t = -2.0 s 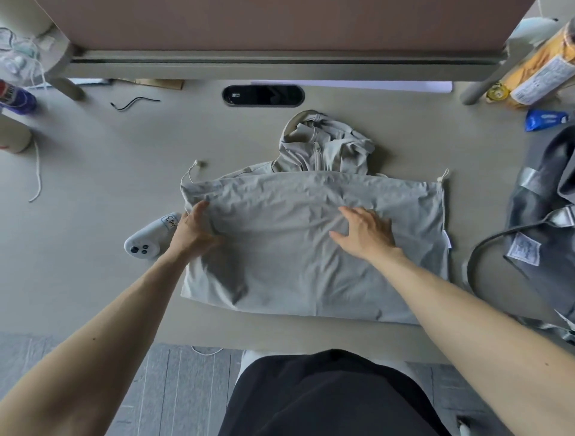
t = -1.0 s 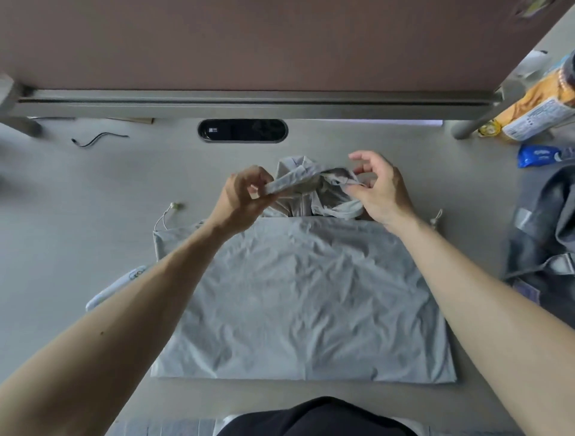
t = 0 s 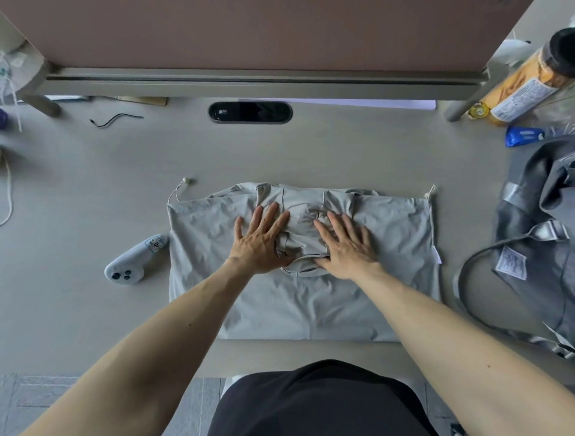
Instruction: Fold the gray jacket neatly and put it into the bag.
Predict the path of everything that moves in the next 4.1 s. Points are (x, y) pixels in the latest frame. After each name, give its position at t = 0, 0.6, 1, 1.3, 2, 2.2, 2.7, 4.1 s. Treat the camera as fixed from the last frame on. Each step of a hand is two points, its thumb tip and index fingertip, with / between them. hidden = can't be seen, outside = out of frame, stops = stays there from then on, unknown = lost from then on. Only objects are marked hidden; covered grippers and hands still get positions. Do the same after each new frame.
light gray hooded jacket: (304, 265) (306, 266) (312, 278) (331, 278) (391, 259) (388, 261) (377, 262) (348, 260)
left hand: (300, 254)/(285, 210) (202, 281)/(172, 247) (215, 283)/(210, 231) (271, 274)/(266, 202) (442, 287)/(446, 239) (438, 271)/(441, 244) (360, 303)/(349, 248) (284, 294)/(313, 280)
right hand: (312, 258)/(318, 217) (291, 297)/(287, 253) (260, 316)/(258, 268) (331, 271)/(345, 239) (454, 269)/(444, 264) (449, 277)/(455, 263) (389, 317)/(403, 271) (422, 323)/(384, 286)

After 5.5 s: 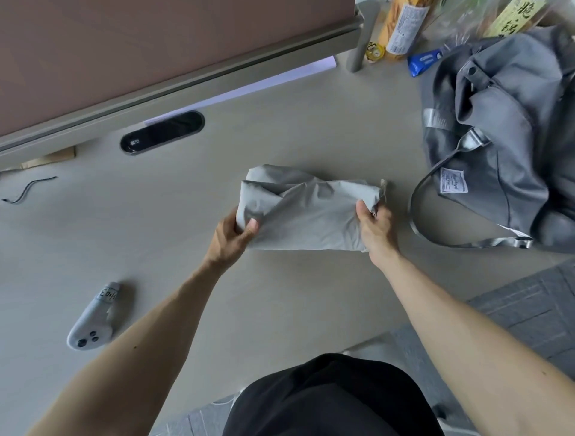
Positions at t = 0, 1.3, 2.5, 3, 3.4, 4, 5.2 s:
light gray hooded jacket: (310, 214) (303, 217) (321, 243) (360, 276) (526, 285) (565, 235) outside
dark gray duffel bag: (508, 139) (508, 139) (508, 139) (508, 139) (508, 139) (522, 142) (533, 145)
left hand: (257, 218)/(246, 232) (282, 208)/(257, 183) (315, 243)/(295, 223) (362, 293)/(353, 266) (558, 309)/(526, 274) outside/(549, 218) outside
right hand: (360, 201)/(359, 202) (323, 214)/(335, 189) (342, 256)/(346, 261) (375, 279)/(382, 265) (546, 284)/(553, 273) outside outside

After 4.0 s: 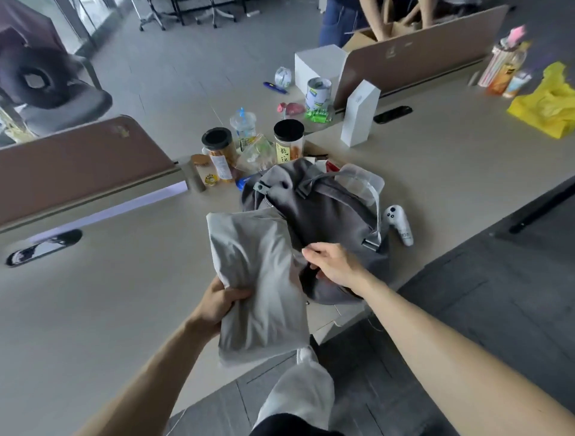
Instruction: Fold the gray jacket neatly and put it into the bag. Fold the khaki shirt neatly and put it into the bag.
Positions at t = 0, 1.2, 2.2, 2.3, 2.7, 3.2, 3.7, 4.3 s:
light gray hooded jacket: (261, 283) (317, 229) (323, 230) (322, 229) (331, 250) (331, 250) (331, 250) hidden
dark gray duffel bag: (323, 225) (325, 228) (316, 231) (315, 232) (313, 236) (329, 237) stops
left hand: (252, 296)/(253, 274) (323, 237)/(309, 226) (352, 250)/(320, 232) (351, 249)/(320, 230) (313, 228)/(309, 231) (365, 196)/(362, 200) outside unknown
right hand: (303, 250)/(302, 256) (347, 182)/(351, 195) (353, 183)/(363, 204) (352, 187)/(369, 201) (341, 210)/(347, 214) (396, 224)/(392, 231) outside unknown

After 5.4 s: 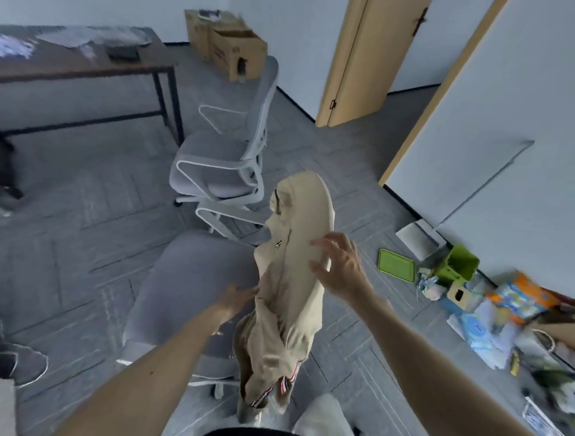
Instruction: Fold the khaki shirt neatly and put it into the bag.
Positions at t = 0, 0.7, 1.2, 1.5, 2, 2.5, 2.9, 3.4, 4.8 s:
khaki shirt with striped sleeves: (287, 283) (279, 285) (296, 267) (319, 207) (314, 216) hidden hidden hidden hidden
left hand: (261, 288)/(242, 290) (229, 265)/(237, 268) (315, 202)/(300, 191) (236, 149)/(235, 116) unknown
right hand: (310, 260)/(310, 242) (276, 237)/(295, 253) (274, 180)/(287, 172) (315, 71)/(313, 49) unknown

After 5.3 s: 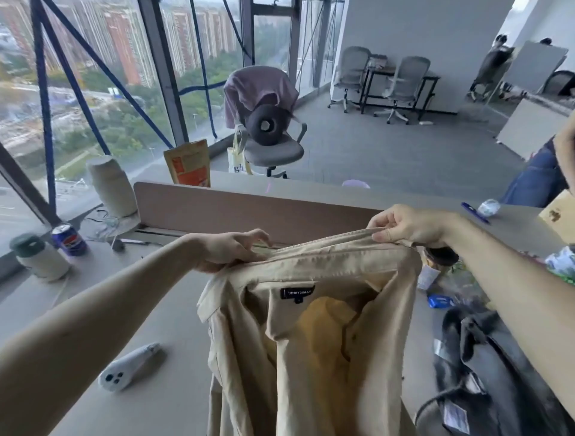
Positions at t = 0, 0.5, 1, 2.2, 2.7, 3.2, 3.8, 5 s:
khaki shirt with striped sleeves: (310, 346) (326, 360) (337, 375) (304, 380) (304, 391) (302, 413) outside (263, 421)
left hand: (266, 261)/(272, 253) (277, 284)/(266, 287) (271, 264)/(253, 277) (246, 274)/(243, 269) (247, 337)/(241, 331) outside outside (86, 336)/(98, 326)
right hand: (370, 240)/(371, 244) (377, 247)/(371, 263) (375, 277)/(396, 277) (352, 287)/(348, 275) (354, 384)/(356, 373) outside outside outside

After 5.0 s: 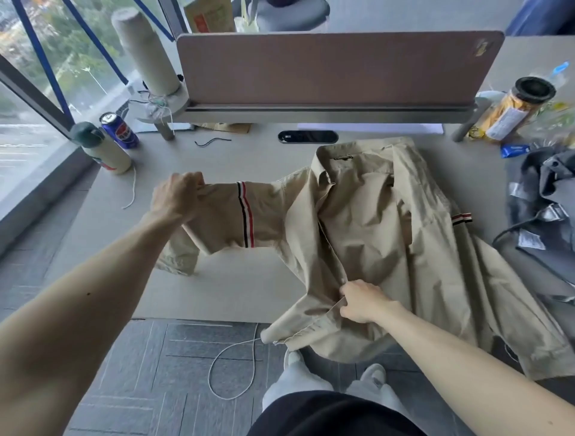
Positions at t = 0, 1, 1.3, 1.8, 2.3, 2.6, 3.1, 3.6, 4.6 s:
khaki shirt with striped sleeves: (377, 243) (375, 235) (392, 229) (394, 233) (403, 229) (404, 230) (388, 233) (393, 235) (371, 247)
left hand: (195, 196)/(200, 188) (373, 275)/(362, 264) (439, 250)/(417, 252) (403, 225)/(388, 246) (424, 245)/(405, 225) (437, 264)/(403, 237) (409, 266)/(403, 256) (412, 272)/(422, 266) (330, 303)/(313, 295)
right hand: (346, 307)/(346, 302) (451, 280)/(457, 284) (453, 285)/(451, 280) (508, 259)/(512, 257) (566, 171)/(566, 170) (571, 141)/(574, 132) (507, 230)/(503, 216) outside/(568, 177) (413, 352)/(393, 322)

